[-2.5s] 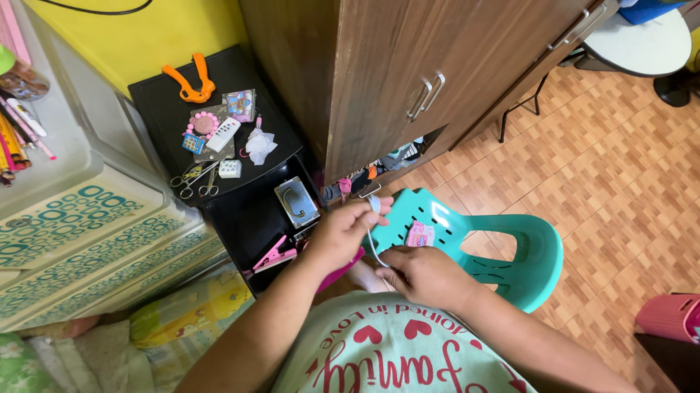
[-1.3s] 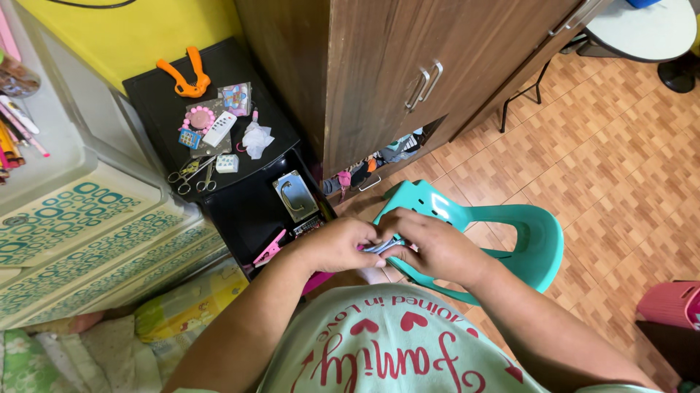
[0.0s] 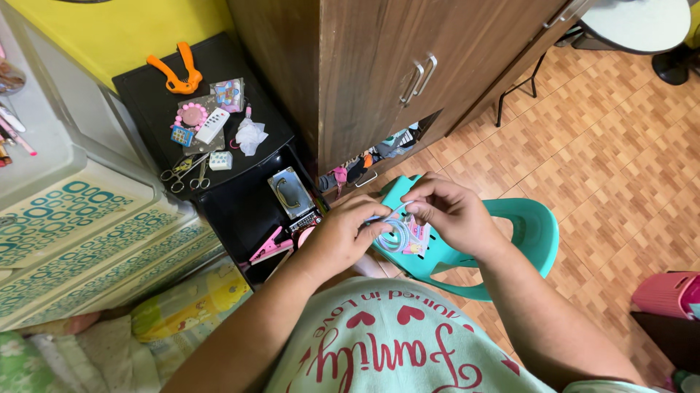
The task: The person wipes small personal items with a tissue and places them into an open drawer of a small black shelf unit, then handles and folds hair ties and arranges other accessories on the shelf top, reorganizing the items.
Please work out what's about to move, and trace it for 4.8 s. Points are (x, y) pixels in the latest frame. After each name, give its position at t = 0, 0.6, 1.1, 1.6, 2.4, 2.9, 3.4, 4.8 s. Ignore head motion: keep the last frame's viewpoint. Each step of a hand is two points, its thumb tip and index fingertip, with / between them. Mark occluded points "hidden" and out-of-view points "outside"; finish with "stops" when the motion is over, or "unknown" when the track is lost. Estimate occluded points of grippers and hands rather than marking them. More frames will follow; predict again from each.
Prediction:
light blue charging cable: (392, 233) (391, 244) (393, 237) (394, 231) (386, 224) (376, 208) (369, 209) (378, 216)
left hand: (387, 228)/(388, 214) (388, 238)/(389, 230) (389, 233)/(389, 220) (387, 225)/(391, 204) (379, 217)/(385, 193) (366, 206)/(370, 179) (366, 206)/(370, 189) (367, 213)/(376, 190)
right hand: (411, 207)/(404, 200) (412, 206)/(405, 199) (410, 206)/(405, 200) (412, 213)/(403, 211) (407, 208)/(388, 210) (379, 224)/(381, 196) (381, 228)/(388, 226) (389, 221)/(389, 215)

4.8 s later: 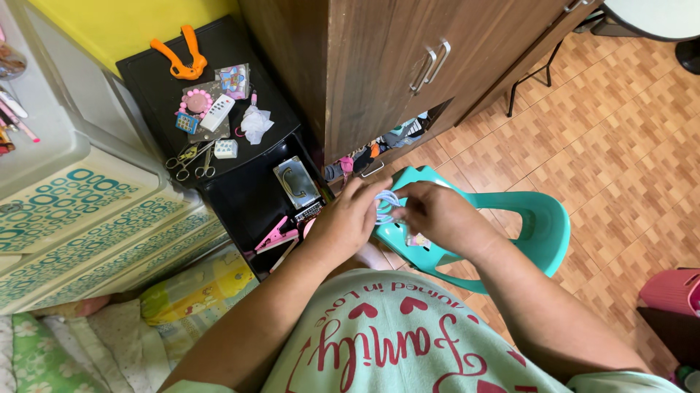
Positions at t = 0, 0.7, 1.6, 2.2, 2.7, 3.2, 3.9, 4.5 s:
light blue charging cable: (386, 207) (385, 209) (380, 207) (373, 216) (374, 222) (376, 219) (384, 227) (373, 242)
left hand: (375, 204)/(385, 180) (380, 206)/(385, 190) (375, 207)/(378, 192) (373, 212)/(375, 195) (377, 217)/(378, 210) (375, 215)/(372, 206) (369, 215)/(387, 215) (363, 236)/(375, 221)
right hand: (397, 213)/(397, 206) (391, 215)/(395, 207) (407, 214)/(401, 200) (399, 225)/(400, 218) (402, 228)/(401, 221) (409, 218)/(409, 210) (404, 230)/(405, 227) (390, 242)/(387, 236)

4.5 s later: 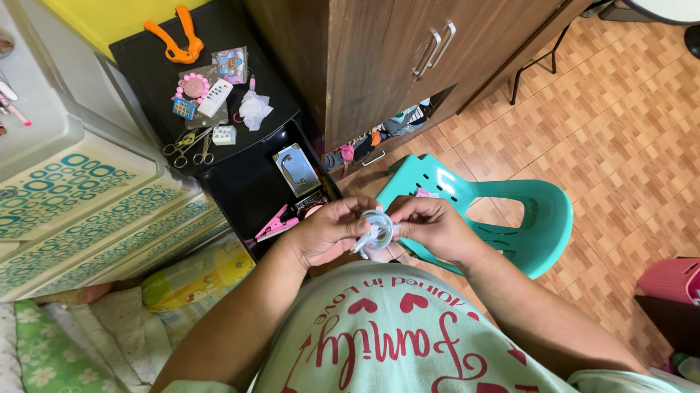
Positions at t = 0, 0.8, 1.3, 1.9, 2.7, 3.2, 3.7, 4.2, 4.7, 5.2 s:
light blue charging cable: (376, 229) (379, 204) (348, 205) (286, 202) (314, 219) (361, 244) (390, 251) (388, 251) (387, 250) (386, 244)
white patterned charger plug: (224, 134) (224, 134) (224, 134) (236, 160) (256, 200) (295, 209) (324, 210) (329, 197) (328, 199) (323, 193)
left hand: (366, 223)/(378, 208) (373, 196)/(373, 185) (326, 203)/(331, 196) (233, 155)/(230, 123) (270, 213)/(269, 185) (310, 222)/(301, 192) (339, 228)/(330, 191) (341, 216)/(330, 183) (337, 218)/(336, 185) (333, 214)/(320, 170)
right hand: (394, 229)/(390, 223) (386, 206)/(377, 181) (348, 201)/(332, 181) (279, 191)/(273, 177) (321, 197)/(306, 192) (358, 223)/(338, 209) (372, 222)/(359, 217) (361, 203)/(352, 206) (352, 208)/(352, 214) (350, 197)/(346, 214)

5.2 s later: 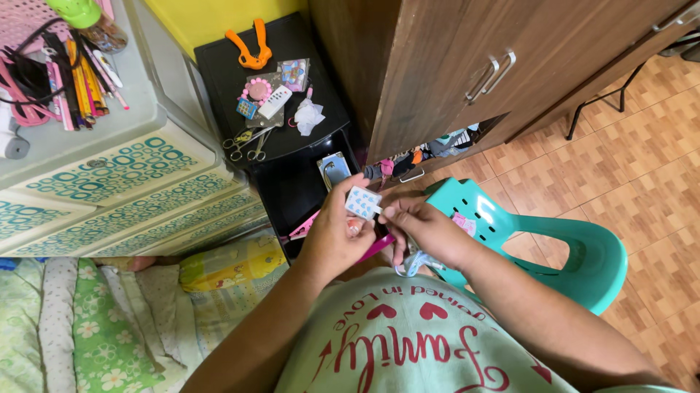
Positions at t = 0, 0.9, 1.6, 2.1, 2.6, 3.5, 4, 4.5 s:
light blue charging cable: (417, 262) (314, 183) (232, 84) (234, 78) (234, 79) (234, 79) (234, 79) hidden
white patterned charger plug: (363, 203) (290, 204) hidden hidden (230, 98) stops
gray speckled flat pouch: (268, 108) (268, 108) (268, 108) (268, 108) (268, 108) (277, 94) (311, 234) (339, 280)
left hand: (369, 224)/(364, 181) (306, 187)/(305, 182) (231, 74)/(222, 82) (242, 87)/(203, 78) (258, 135)/(238, 112) (256, 137)/(248, 122) (302, 230)/(309, 230) (333, 294)/(336, 282)
right hand: (388, 210)/(381, 226) (317, 149)/(310, 149) (277, 120)/(284, 120) (310, 191)/(311, 193) (282, 132)/(289, 135) (287, 93)/(289, 95) (330, 255)/(333, 249) (347, 281)/(347, 278)

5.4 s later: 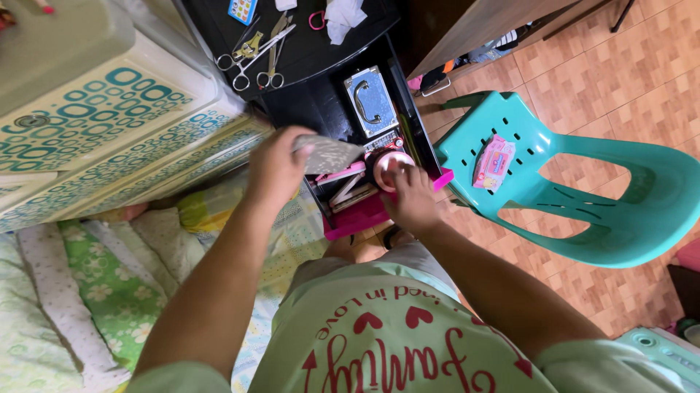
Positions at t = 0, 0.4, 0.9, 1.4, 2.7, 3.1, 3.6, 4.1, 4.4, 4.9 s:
gray speckled flat pouch: (326, 154) (344, 172) (368, 195) (363, 189) hidden hidden hidden hidden hidden hidden
left hand: (310, 145)/(310, 135) (338, 126)/(338, 119) (358, 203)/(367, 178) (357, 187)/(350, 153) (327, 135)/(322, 138) (324, 142)/(321, 144) (324, 143)/(323, 145) (327, 144)/(329, 145) (320, 165)/(322, 168) (327, 155)/(328, 147)
right hand: (383, 199)/(390, 167) (394, 219)/(395, 200) (386, 201)/(374, 182) (380, 200)/(375, 190) (347, 183)/(337, 171) (341, 173)/(332, 166) (340, 169)/(335, 169) (367, 216)/(358, 204) (388, 237)/(382, 226) (392, 239)/(387, 227)

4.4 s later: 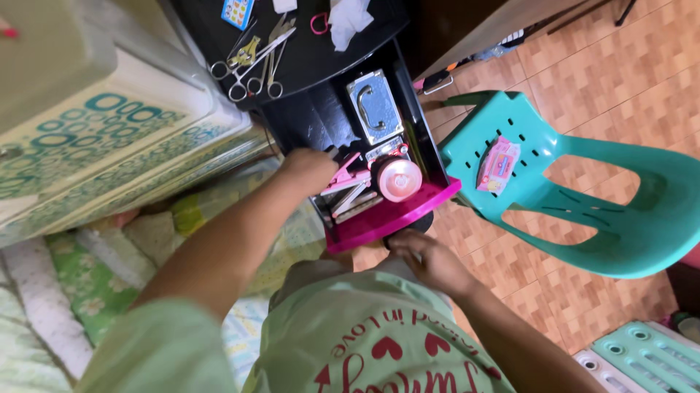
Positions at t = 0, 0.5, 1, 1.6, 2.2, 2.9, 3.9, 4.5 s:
small white remote control: (284, 5) (284, 5) (284, 5) (284, 5) outside (343, 189) (368, 197) hidden
left hand: (323, 175)/(324, 176) (330, 163)/(331, 154) (314, 202)/(312, 176) (314, 178)/(302, 151) (316, 211)/(306, 193) (344, 194)/(336, 185) (366, 198)/(364, 188) (321, 183)/(313, 163)
right hand: (398, 254)/(391, 242) (401, 255)/(395, 242) (397, 229)/(388, 212) outside outside (432, 230)/(430, 218) (414, 255)/(415, 243) (364, 206)/(364, 191)

